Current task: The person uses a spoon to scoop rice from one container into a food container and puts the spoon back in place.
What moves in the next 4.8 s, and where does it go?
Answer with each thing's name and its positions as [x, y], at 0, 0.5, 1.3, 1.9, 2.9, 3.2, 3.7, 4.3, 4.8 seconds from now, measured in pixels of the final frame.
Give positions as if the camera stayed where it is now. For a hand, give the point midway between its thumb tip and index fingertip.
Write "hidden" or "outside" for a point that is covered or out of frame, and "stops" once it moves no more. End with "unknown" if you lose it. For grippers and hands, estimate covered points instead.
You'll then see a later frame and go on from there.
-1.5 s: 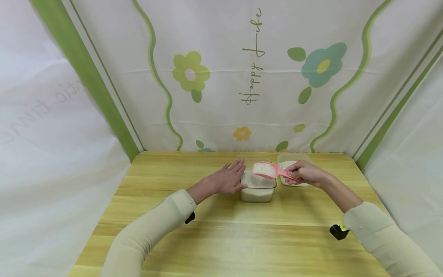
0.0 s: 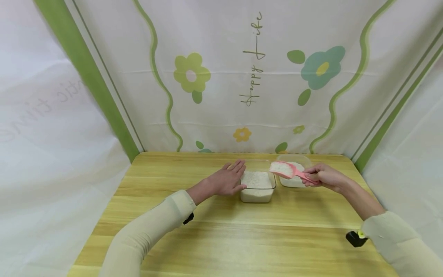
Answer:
pink plastic scoop: [288, 171] [299, 170] [309, 170] [310, 171] [313, 169] [314, 169] [317, 169] [319, 169] [313, 169]
right hand: [305, 177] [316, 177] [325, 176] [327, 176] [329, 173] [331, 173] [334, 172] [336, 172] [328, 170]

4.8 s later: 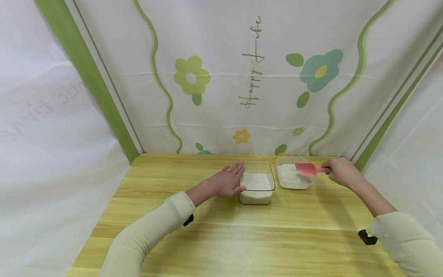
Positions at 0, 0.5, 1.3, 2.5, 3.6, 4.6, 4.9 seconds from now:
pink plastic scoop: [311, 170] [311, 164] [279, 166] [259, 174] [263, 179] [267, 176] [270, 174]
right hand: [327, 172] [327, 167] [298, 167] [263, 170] [276, 179] [282, 178] [286, 177]

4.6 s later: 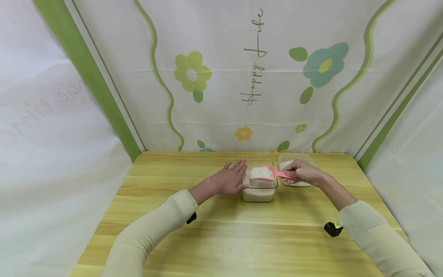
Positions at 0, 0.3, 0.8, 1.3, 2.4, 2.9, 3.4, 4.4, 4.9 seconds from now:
pink plastic scoop: [269, 174] [273, 172] [281, 170] [291, 169] [317, 164] [321, 165] [322, 164] [316, 164] [315, 162]
right hand: [285, 176] [289, 175] [297, 173] [308, 176] [335, 171] [339, 171] [340, 170] [332, 169] [330, 165]

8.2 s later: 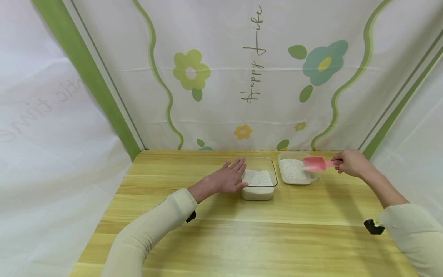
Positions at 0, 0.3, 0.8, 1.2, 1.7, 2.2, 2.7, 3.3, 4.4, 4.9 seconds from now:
pink plastic scoop: [320, 164] [319, 162] [309, 156] [285, 160] [263, 166] [257, 171] [257, 174] [259, 175] [265, 173] [269, 169]
right hand: [337, 166] [335, 163] [325, 159] [302, 161] [276, 162] [262, 166] [267, 171] [268, 174] [280, 173] [284, 170]

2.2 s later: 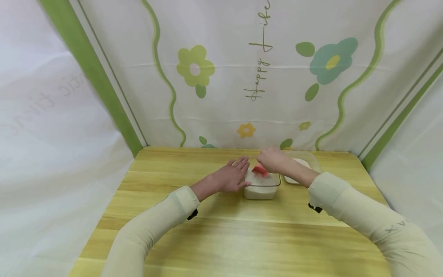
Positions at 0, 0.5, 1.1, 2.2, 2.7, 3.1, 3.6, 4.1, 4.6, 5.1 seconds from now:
pink plastic scoop: [261, 170] [260, 174] [262, 175] [269, 172] [272, 169] [276, 166] [286, 166] [297, 167] [311, 164] [320, 163]
right hand: [266, 166] [271, 171] [272, 174] [284, 172] [288, 170] [292, 169] [302, 169] [315, 170] [329, 169] [338, 167]

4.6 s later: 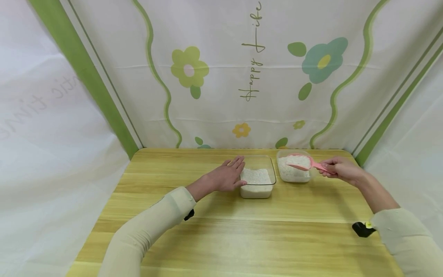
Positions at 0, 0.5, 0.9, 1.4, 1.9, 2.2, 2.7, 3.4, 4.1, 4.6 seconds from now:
pink plastic scoop: [305, 162] [314, 161] [315, 161] [315, 160] [316, 160] [317, 161] [321, 162] [323, 160] [319, 159] [313, 157]
right hand: [323, 166] [332, 164] [333, 164] [332, 163] [334, 162] [335, 163] [337, 164] [341, 161] [333, 160] [329, 159]

